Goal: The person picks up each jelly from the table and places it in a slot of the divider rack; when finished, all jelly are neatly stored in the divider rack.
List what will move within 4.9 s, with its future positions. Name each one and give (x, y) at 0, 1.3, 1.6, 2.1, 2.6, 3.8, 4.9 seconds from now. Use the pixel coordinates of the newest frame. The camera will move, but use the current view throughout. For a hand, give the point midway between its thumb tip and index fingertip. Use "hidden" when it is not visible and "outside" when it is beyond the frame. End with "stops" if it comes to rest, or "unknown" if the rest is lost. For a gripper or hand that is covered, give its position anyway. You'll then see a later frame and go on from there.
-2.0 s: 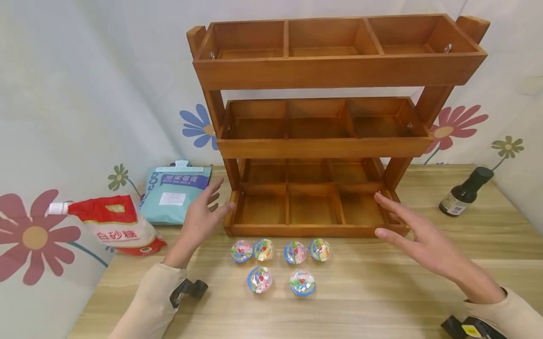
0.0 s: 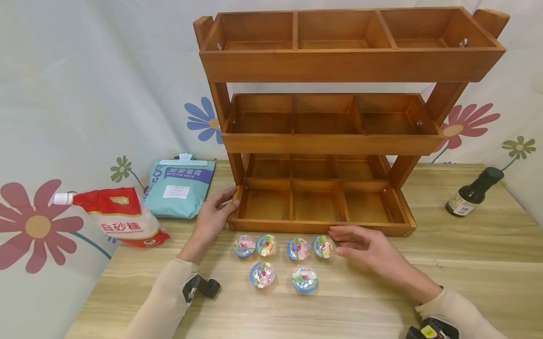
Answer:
jelly cup with colorful foil lid: (323, 247) (323, 247) (323, 247) (323, 247) (323, 245) (302, 214) (282, 198)
right hand: (327, 238) (318, 242) (318, 243) (317, 243) (317, 242) (297, 213) (276, 197)

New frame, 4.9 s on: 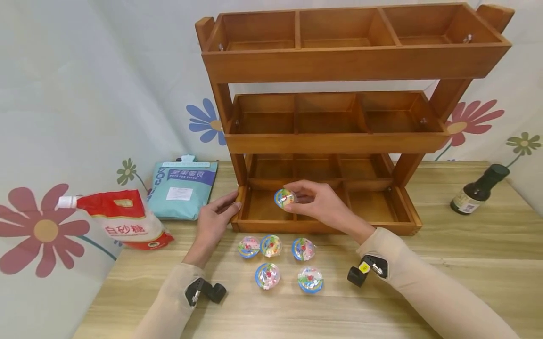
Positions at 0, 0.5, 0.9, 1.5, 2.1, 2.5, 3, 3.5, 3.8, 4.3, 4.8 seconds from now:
jelly cup with colorful foil lid: (285, 199) (270, 197) (265, 196) (260, 195) stops
right hand: (279, 198) (264, 197) (260, 194) (256, 194) (253, 194) (253, 194) (253, 194) (254, 194) (255, 193) (255, 192) (267, 192)

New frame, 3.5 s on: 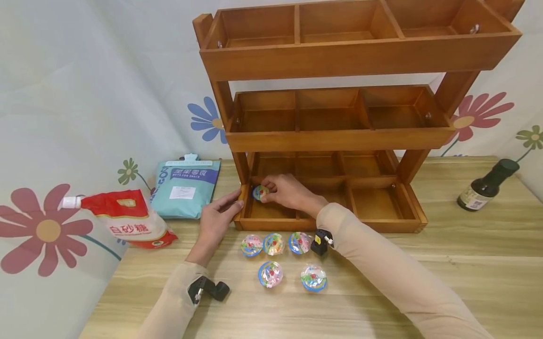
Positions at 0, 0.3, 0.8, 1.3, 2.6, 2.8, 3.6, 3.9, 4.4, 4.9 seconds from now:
jelly cup with colorful foil lid: (314, 278) (314, 278) (314, 278) (314, 278) (314, 278) (314, 278) (313, 278) (313, 278) (310, 275) (299, 242)
right hand: (256, 192) (257, 192) (258, 191) (269, 190) (306, 253) (306, 261) (306, 276) (305, 275) (301, 272) (291, 242)

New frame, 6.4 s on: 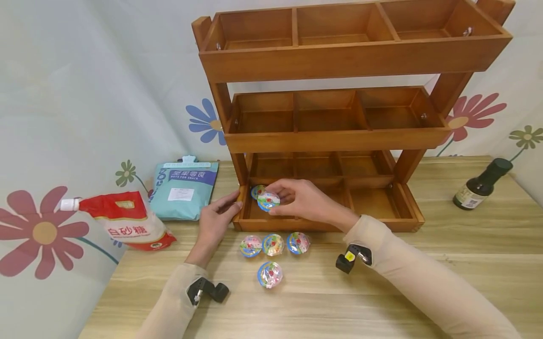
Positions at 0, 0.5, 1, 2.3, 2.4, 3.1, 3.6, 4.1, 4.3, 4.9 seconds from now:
jelly cup with colorful foil lid: (269, 201) (264, 201) (262, 201) (260, 210) stops
right hand: (262, 201) (258, 201) (256, 201) (254, 209) (254, 209) (258, 208) (266, 206) (274, 214) (280, 218) (290, 226)

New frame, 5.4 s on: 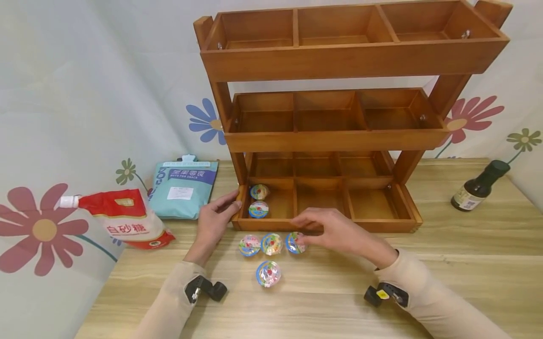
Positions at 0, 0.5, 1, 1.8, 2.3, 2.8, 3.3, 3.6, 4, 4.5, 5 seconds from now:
pink jelly cup with colorful foil lid: (296, 243) (296, 243) (297, 243) (298, 242) (303, 211) (303, 194) (302, 189) (304, 188) stops
right hand: (290, 231) (288, 237) (287, 241) (288, 242) (294, 213) (294, 194) (293, 189) (295, 188) stops

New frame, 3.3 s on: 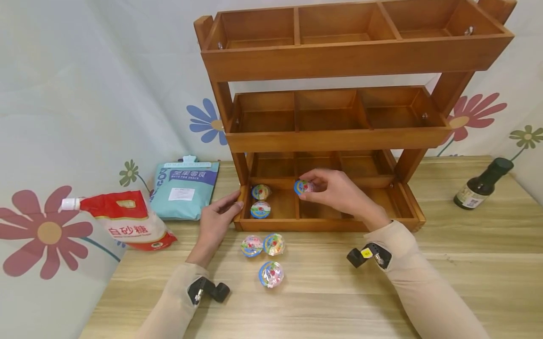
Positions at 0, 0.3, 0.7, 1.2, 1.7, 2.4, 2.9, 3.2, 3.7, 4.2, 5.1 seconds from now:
right hand: (294, 189) (296, 188) (299, 187) (301, 189) (300, 190) (299, 191) (301, 190) (303, 187) (300, 191) (293, 205) (271, 241)

